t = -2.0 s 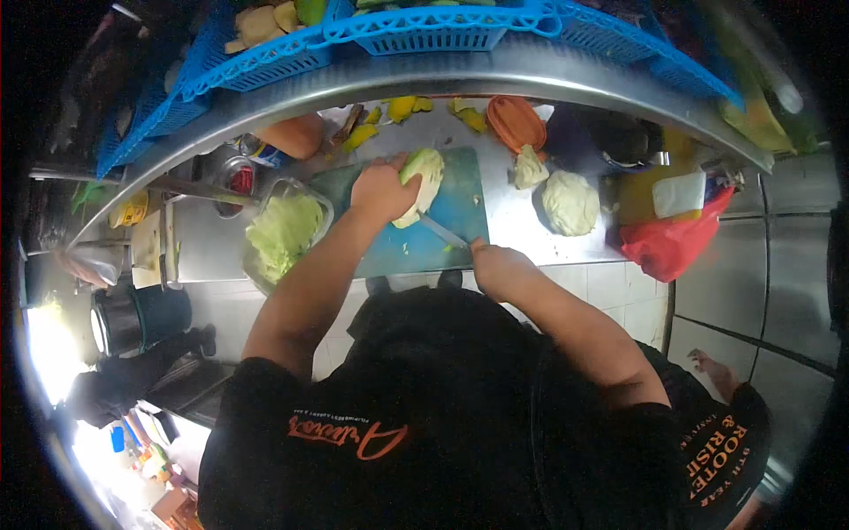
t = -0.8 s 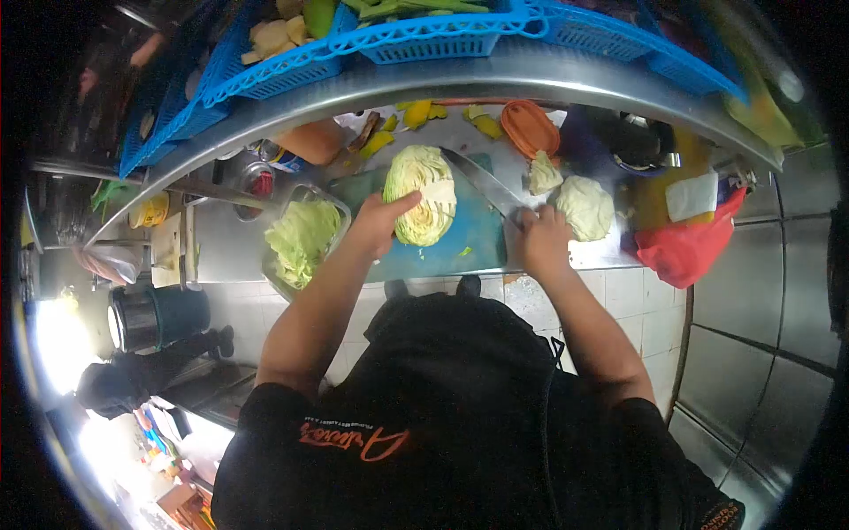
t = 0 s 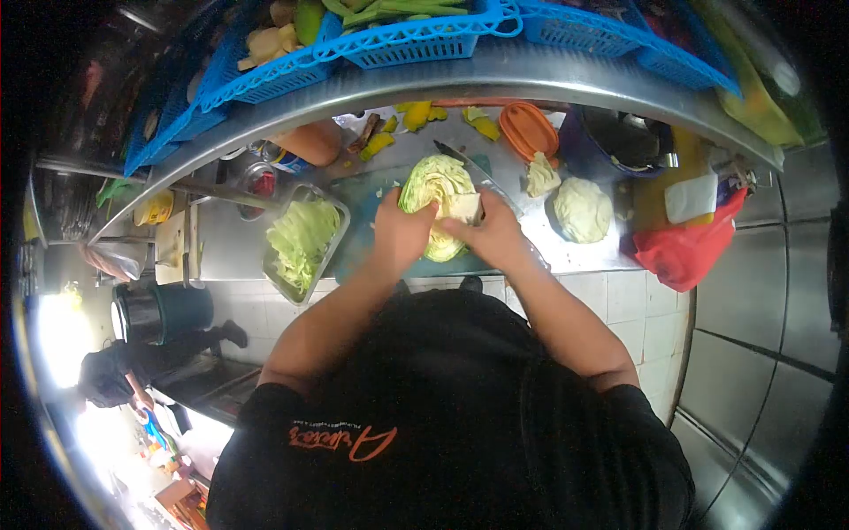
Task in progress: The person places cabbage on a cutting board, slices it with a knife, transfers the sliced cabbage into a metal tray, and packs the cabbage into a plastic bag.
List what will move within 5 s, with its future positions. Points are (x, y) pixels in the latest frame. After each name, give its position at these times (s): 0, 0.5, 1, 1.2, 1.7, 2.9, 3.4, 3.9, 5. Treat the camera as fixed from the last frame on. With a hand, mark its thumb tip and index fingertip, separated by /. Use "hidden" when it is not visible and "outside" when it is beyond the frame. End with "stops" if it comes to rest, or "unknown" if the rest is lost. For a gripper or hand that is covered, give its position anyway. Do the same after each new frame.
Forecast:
green cabbage half: (438, 201) (430, 212) (398, 213) (419, 233) (395, 209) (419, 224) (421, 230) (417, 224) (411, 225)
kitchen knife: (480, 179) (480, 179) (480, 179) (480, 179) (480, 179) (396, 221) (450, 231) (395, 225) (390, 229)
cabbage core piece: (463, 207) (472, 210) (463, 190) (469, 189) (502, 145) stops
left hand: (431, 204)/(421, 195) (430, 217)/(446, 207) (407, 217)/(413, 198) (418, 242)/(415, 206) (392, 232)/(373, 196) (405, 249)/(413, 215) (403, 260)/(407, 222) (389, 252)/(409, 217) (393, 251)/(398, 216)
right hand: (446, 224)/(470, 198) (462, 212)/(459, 197) (459, 186)/(452, 186) (466, 179)/(456, 180) (509, 200)/(527, 190) (468, 254)/(465, 240) (461, 260)/(456, 240) (451, 254)/(453, 245) (448, 252)/(448, 237)

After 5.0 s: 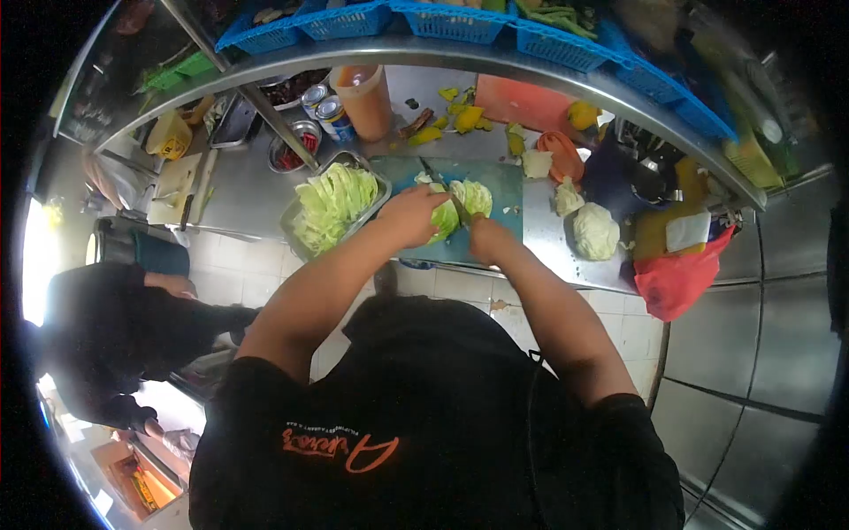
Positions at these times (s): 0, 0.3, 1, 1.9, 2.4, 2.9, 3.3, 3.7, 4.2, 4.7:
green cabbage half: (455, 208) (459, 210) (456, 203) (482, 195) (473, 198) (472, 199) (473, 198) stops
kitchen knife: (451, 197) (451, 204) (446, 197) (471, 210) (469, 209) (447, 203) (451, 195) (438, 184) (458, 203) (456, 202)
left hand: (432, 229)/(445, 197) (430, 230)/(437, 201) (430, 225)/(430, 200) (436, 223)/(443, 200) (439, 224)/(445, 192) (434, 218)/(437, 193) (436, 214)/(432, 192) (442, 212)/(440, 191) stops
right hand: (479, 242)/(479, 230) (493, 250)/(492, 236) (479, 234)/(476, 224) (490, 244)/(499, 236) (499, 248)/(502, 242) (480, 238)/(479, 231) (496, 233)/(497, 226) (473, 231)/(479, 223) (497, 238)/(503, 230) (497, 237)/(496, 230)

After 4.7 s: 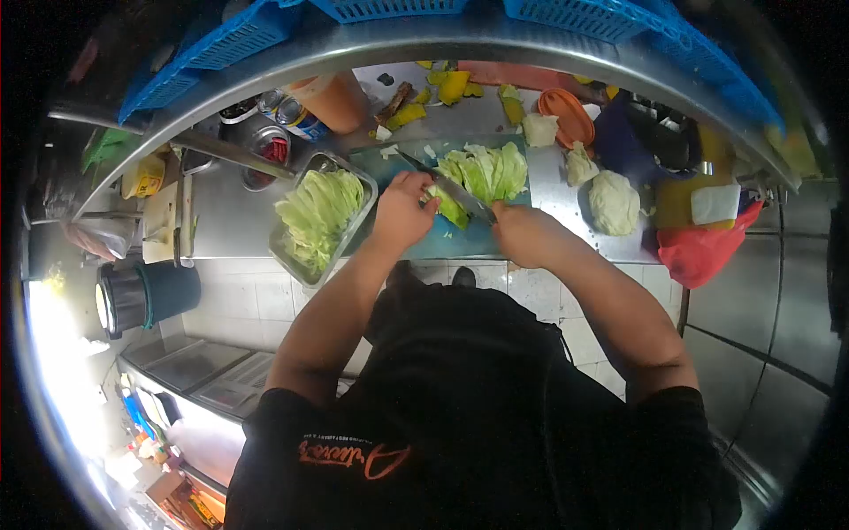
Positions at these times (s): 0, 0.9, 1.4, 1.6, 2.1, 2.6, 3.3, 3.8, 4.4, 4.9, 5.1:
green cabbage half: (478, 179) (476, 181) (466, 183) (462, 166) (311, 220) (315, 216) (320, 220) (400, 189) (378, 204) (399, 191) (399, 191)
kitchen knife: (454, 189) (527, 140) (534, 164) stops
metal tray of cabbage: (322, 217) (322, 217) (322, 217) (322, 217) (322, 217) (322, 217) (324, 226) (401, 193) (394, 199) (401, 196) (401, 196)
left hand: (437, 202)/(432, 188) (436, 211)/(435, 155) (456, 195)/(446, 153) (444, 186)/(425, 143) (308, 243)/(277, 211) (267, 265)/(252, 247) (291, 266)/(294, 253) (349, 225)/(349, 221) (348, 218)/(351, 208) (344, 232)/(341, 224) (348, 239)/(347, 236)
right hand: (505, 233)/(503, 222) (541, 178)/(551, 157) (468, 182)/(477, 156) (456, 174)/(467, 141) (312, 222)/(306, 195) (419, 177)/(435, 156) (416, 221)/(410, 200) (444, 157)/(442, 146) (354, 193)/(345, 164) (520, 218)/(525, 201) (515, 215)/(515, 204)

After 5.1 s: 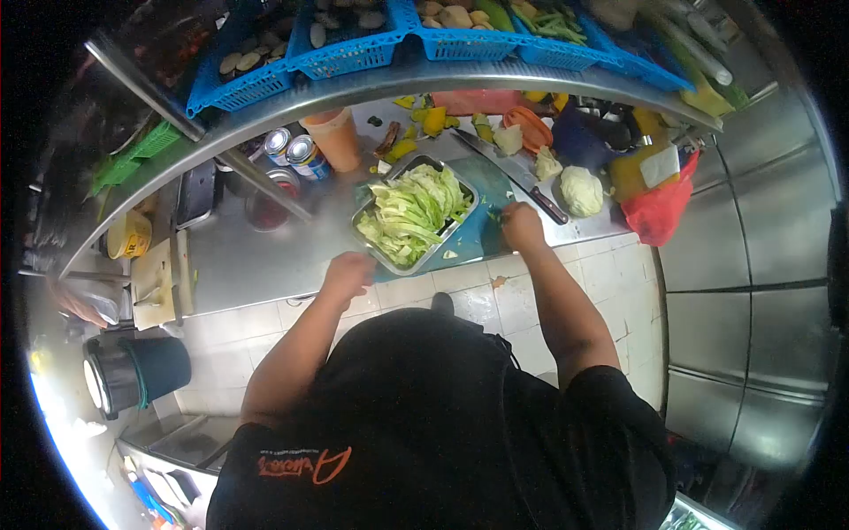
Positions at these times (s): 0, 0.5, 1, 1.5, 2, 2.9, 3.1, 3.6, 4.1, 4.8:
green cabbage half: (413, 211) (412, 210) (367, 241) (347, 223) stops
kitchen knife: (513, 174) (513, 174) (513, 174) (513, 174) (513, 174) (514, 169) (528, 179) (526, 183) (536, 232) (539, 199)
metal tray of cabbage: (415, 215) (413, 214) (369, 243) (349, 226) stops
pale cabbage half: (581, 191) (581, 191) (581, 191) (581, 191) (581, 191) (581, 191) (581, 191) (581, 191) (578, 188) (460, 192)
left hand: (373, 261)/(369, 260) (379, 252)/(377, 256) (336, 283)/(334, 275) (339, 295)/(338, 297) (280, 380)/(282, 379) (393, 325)/(382, 322) (462, 279)/(452, 272) (588, 221)/(591, 187) (586, 198)/(577, 171) (480, 224)/(468, 190)
right hand: (509, 216)/(506, 208) (478, 179)/(472, 167) (489, 219)/(488, 211) (562, 186)/(564, 177) (505, 390)/(506, 396) (544, 212)/(546, 197) (549, 210)/(550, 201) (552, 250)/(544, 251) (554, 248)/(548, 242) (597, 213)/(596, 198)

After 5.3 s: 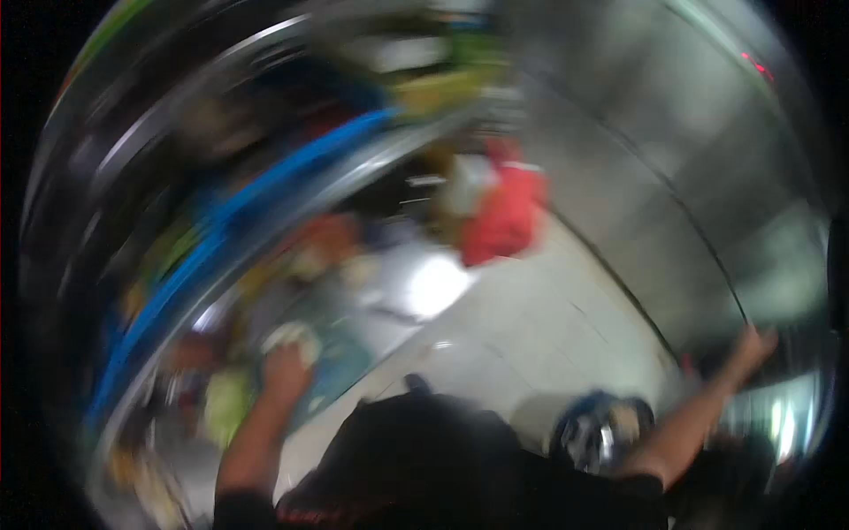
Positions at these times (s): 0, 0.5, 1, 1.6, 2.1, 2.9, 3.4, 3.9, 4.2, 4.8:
kitchen knife: (370, 303) (370, 303) (370, 303) (370, 303) (370, 303) (347, 316) (335, 308) stops
roll of plastic bags: (399, 49) (399, 49) (399, 49) (399, 49) (399, 49) (399, 49) (399, 49) (399, 49) (392, 44) (359, 327)

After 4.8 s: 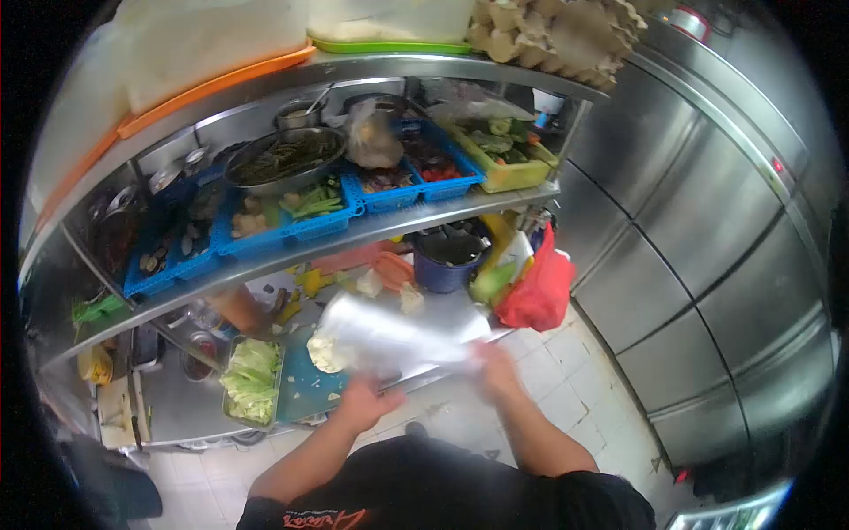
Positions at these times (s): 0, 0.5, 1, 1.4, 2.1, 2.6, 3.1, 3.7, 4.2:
roll of plastic bags: (398, 337) (340, 398) (341, 387) (343, 389) (341, 370) (345, 368) (377, 363) (406, 360) (393, 358)
green gourd piece: (492, 280) (494, 317) (535, 277) (471, 121) (489, 131) stops
clear plastic bag: hidden hidden hidden hidden hidden (412, 323) (493, 297) (510, 311) (571, 267)
left hand: (391, 385)/(385, 368) (357, 392)/(352, 387) (363, 383)/(351, 373) (365, 390)/(353, 379) (327, 345)/(349, 345) (321, 360)/(356, 334) (378, 355)/(391, 340) (431, 359)/(428, 347) (434, 372)/(421, 350)
right hand: (471, 345)/(470, 339) (492, 320)/(509, 324) (537, 300)/(534, 269) (492, 132)/(483, 114) (343, 372)/(349, 355) (466, 303)/(452, 305) (594, 246)/(580, 239) (617, 259)/(608, 253) (639, 290)/(634, 285)

